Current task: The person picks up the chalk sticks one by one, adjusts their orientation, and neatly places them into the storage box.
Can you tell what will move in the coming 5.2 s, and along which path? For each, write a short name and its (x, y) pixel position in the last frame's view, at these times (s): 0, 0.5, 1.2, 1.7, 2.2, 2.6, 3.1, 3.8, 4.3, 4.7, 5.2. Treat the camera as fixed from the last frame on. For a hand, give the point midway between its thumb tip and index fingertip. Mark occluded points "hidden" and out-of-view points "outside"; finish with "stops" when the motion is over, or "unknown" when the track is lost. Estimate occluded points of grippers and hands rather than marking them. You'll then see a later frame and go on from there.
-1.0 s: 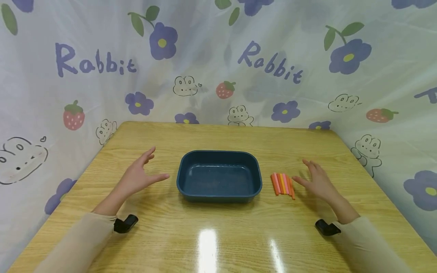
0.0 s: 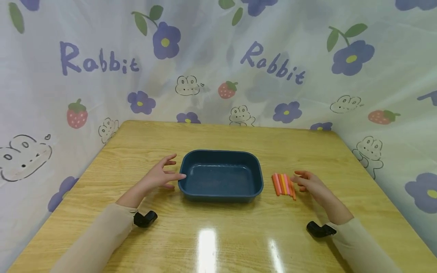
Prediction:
orange chalk stick: (294, 190) (294, 190) (293, 191) (293, 186) (287, 177) (279, 171) (263, 163) (248, 157) (234, 154) (220, 154) (204, 156)
right hand: (287, 176) (285, 185) (285, 186) (286, 179) (282, 170) (275, 165) (259, 158) (243, 151) (229, 148) (214, 148) (197, 151)

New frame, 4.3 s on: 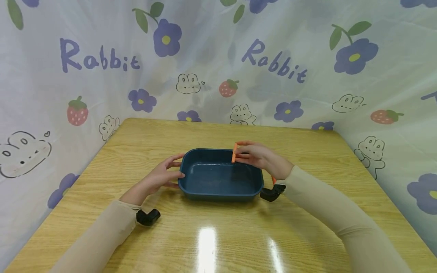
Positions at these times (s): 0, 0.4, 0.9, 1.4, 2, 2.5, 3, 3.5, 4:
orange chalk stick: (234, 153) (220, 152) (204, 155) (197, 162) (197, 172) (194, 178) stops
right hand: (230, 147) (214, 147) (198, 149) (189, 156) (188, 168) unknown

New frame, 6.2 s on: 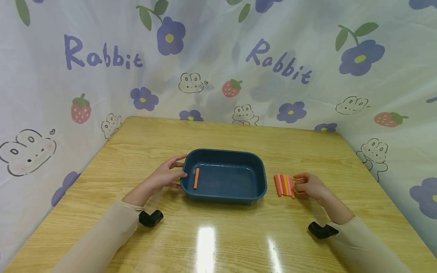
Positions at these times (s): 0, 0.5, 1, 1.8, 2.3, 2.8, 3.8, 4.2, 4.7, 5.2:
orange chalk stick: (292, 188) (293, 187) (289, 181) (277, 170) (267, 164) (253, 159) (222, 158) (215, 158) (206, 169) (203, 174)
right hand: (287, 184) (285, 184) (283, 176) (273, 166) (263, 159) (248, 155) (215, 154) (207, 155) (197, 170) (195, 174)

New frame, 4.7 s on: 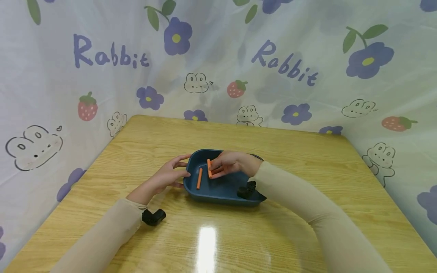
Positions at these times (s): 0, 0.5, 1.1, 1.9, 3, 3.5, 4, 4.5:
orange chalk stick: (210, 168) (206, 174) (203, 176) stops
right hand: (200, 169) (199, 174) (199, 163) (221, 155) (255, 174) (269, 177) (282, 177) (288, 179)

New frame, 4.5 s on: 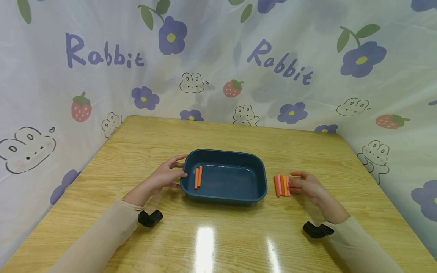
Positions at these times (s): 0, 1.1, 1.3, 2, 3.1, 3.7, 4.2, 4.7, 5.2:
pink chalk stick: (288, 186) (288, 181) (286, 177) (275, 170) (240, 159) (222, 157) (212, 164) (207, 173) (203, 176)
right hand: (284, 178) (281, 176) (281, 172) (270, 166) (235, 155) (214, 154) (203, 163) (198, 173) (197, 168)

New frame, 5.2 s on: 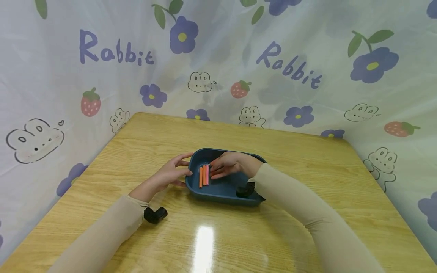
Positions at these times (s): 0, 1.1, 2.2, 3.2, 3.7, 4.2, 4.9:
yellow chalk stick: (288, 189) (288, 189) (288, 189) (288, 189) (289, 190) (289, 185) (281, 175)
right hand: (203, 167) (225, 159) (270, 178) (285, 183) (281, 185) (283, 179) (276, 169)

